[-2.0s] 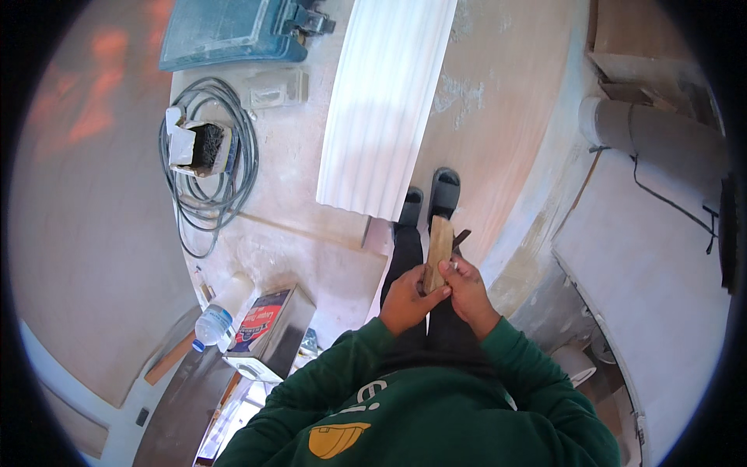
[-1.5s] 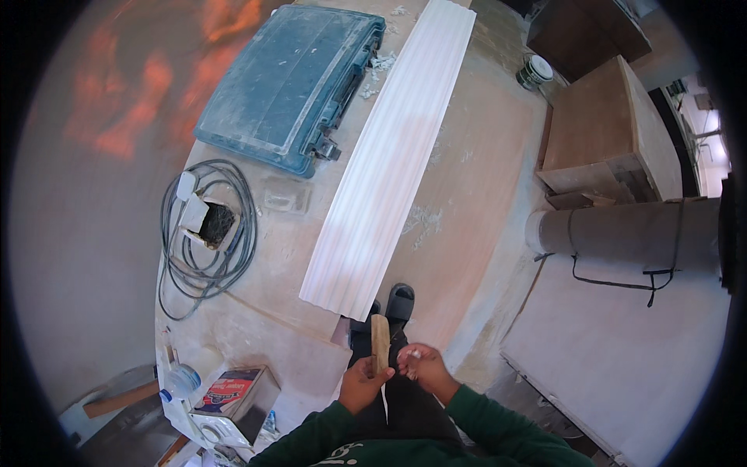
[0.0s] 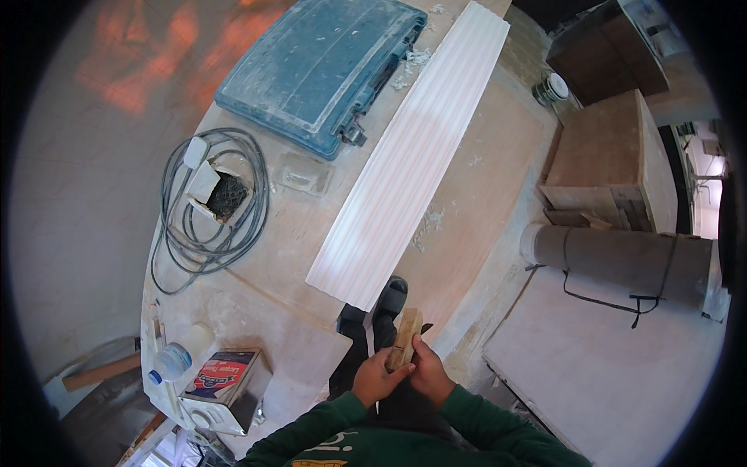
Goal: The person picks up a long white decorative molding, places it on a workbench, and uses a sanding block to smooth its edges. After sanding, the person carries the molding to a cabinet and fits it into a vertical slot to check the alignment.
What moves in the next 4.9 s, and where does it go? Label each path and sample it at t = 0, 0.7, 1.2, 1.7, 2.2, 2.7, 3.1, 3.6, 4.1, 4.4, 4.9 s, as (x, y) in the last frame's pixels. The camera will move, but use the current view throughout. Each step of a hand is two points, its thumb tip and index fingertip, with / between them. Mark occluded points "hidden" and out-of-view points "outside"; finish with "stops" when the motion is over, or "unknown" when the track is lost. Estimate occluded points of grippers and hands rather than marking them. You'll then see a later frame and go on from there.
long white fluted molding: (413, 145) (413, 145) (420, 115) (418, 104) (423, 108) (423, 111) (423, 116) (417, 115) (412, 113) (410, 113) (406, 116)
small wooden hand plane (sanding block): (406, 339) (489, 276) (515, 97) (511, 38) (505, 34) (504, 36) (502, 46) (499, 50) (495, 54) (492, 61) (490, 75)
left hand: (414, 368)/(395, 350) (402, 284)/(389, 291) (463, 82)/(461, 64) (471, 76)/(470, 60) (466, 72)/(473, 43) stops
right hand: (413, 338)/(401, 338) (493, 269)/(485, 274) (523, 94)/(513, 92) (513, 30)/(507, 35) (508, 26)/(502, 31) (503, 36)/(503, 33) (503, 30)/(498, 33) (505, 31)/(497, 34) (501, 41)/(494, 44) (496, 51)/(489, 53) (491, 66)/(484, 73)

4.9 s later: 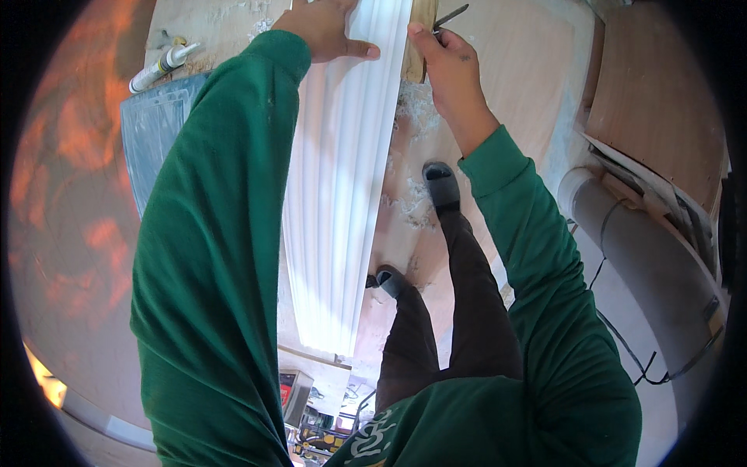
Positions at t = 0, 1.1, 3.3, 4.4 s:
long white fluted molding: (343, 123) (337, 148) (332, 261) (333, 269)
small wooden hand plane (sanding block): (418, 41) (388, 214) (398, 190) (386, 237)
left hand: (369, 59)/outside (370, 48)/outside (342, 290)/(341, 251) (345, 283)/(343, 246)
right hand: (410, 26)/(409, 37) (377, 221)/(382, 211) (396, 193)/(390, 185) (379, 243)/(377, 235)

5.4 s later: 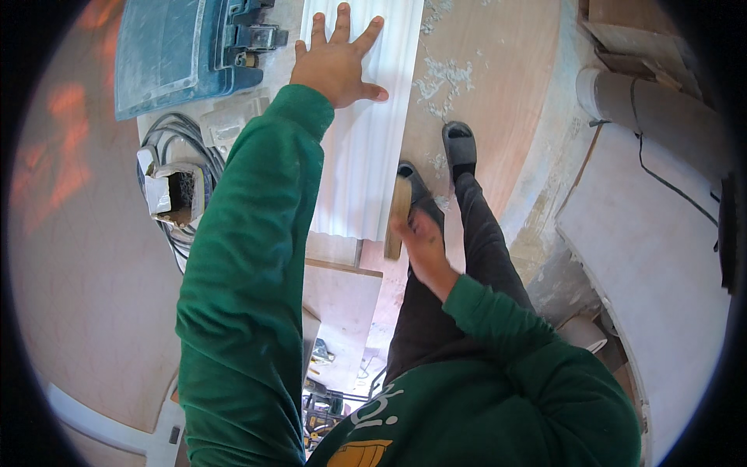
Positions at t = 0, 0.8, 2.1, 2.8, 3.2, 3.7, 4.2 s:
long white fluted molding: (362, 82) (347, 73) (339, 18) outside hidden hidden hidden
small wooden hand plane (sanding block): (398, 217) (383, 225) (308, 284) stops
left hand: (373, 91)/(379, 19) (431, 255)/(397, 225) (345, 287)/(323, 289) (408, 316)/(376, 306) (439, 424)/(455, 395) unknown
right hand: (395, 216)/(393, 211) (423, 210)/(404, 203) (387, 77)/(391, 72) outside unknown

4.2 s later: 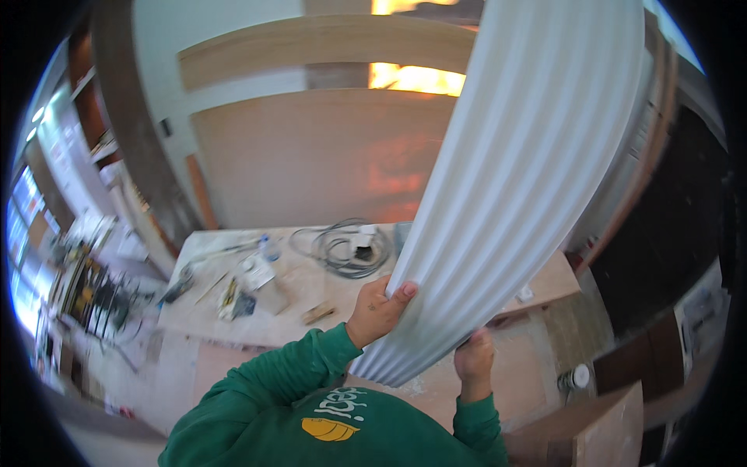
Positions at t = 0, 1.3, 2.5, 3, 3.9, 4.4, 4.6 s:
long white fluted molding: (519, 175) (73, 267) (63, 322) hidden hidden hidden hidden
left hand: (414, 285)/(413, 285) (131, 388)/(141, 393) (78, 355)/(81, 368) (43, 332)/(46, 339) unknown
right hand: (473, 331)/(462, 317) (72, 155)/(69, 160) (101, 252)/(102, 253) (118, 339)/(125, 341) unknown

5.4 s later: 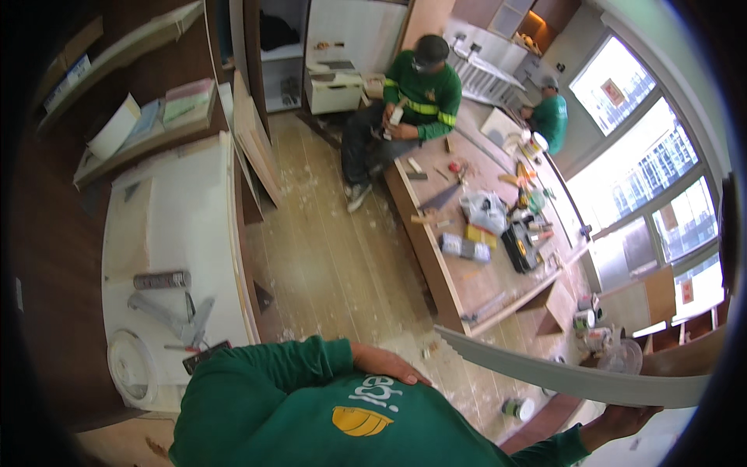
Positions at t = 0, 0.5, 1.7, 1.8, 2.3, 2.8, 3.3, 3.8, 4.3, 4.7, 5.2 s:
long white fluted molding: (595, 384) (579, 242) (428, 25) (420, 17) outside outside outside outside outside outside outside
left hand: (412, 378)/(418, 387) (404, 262)/(414, 277) (323, 81)/(333, 87) (317, 71)/(323, 77) outside outside outside outside outside stops
right hand: (658, 409)/(661, 390) (636, 252)/(622, 240) (485, 11)/(475, 4) (472, 3)/(460, 0) outside outside outside outside outside stops

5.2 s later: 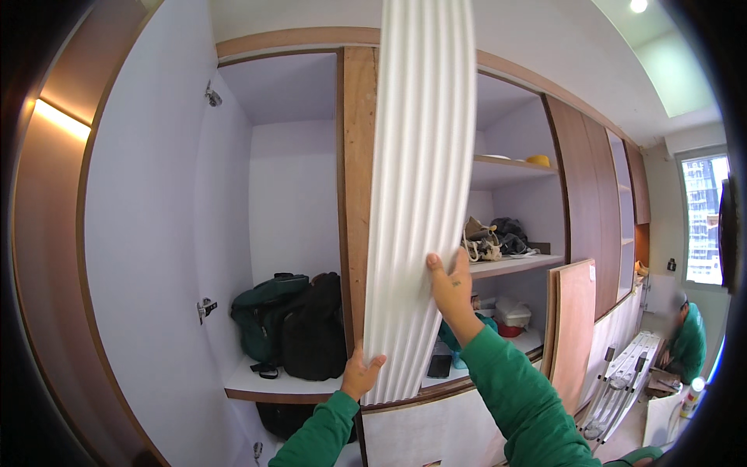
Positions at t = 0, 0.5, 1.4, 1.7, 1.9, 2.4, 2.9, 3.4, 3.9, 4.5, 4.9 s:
long white fluted molding: (420, 204) (475, 204) (399, 217) (384, 223) (387, 223) (386, 222) (383, 232) (388, 281) (389, 307) (394, 296) (394, 298)
left hand: (383, 356)/(370, 338) (401, 350)/(389, 329) (383, 339)/(358, 320) (375, 338)/(349, 319) unknown
right hand: (431, 254)/(448, 248) (470, 254)/(478, 249) (411, 237)/(436, 221) (397, 238)/(421, 224) (400, 238)/(424, 223) (400, 239)/(424, 222) (399, 235)/(423, 221) (401, 225)/(417, 216) (402, 224)/(416, 220) (411, 214)/(424, 212) (414, 214)/(427, 212)

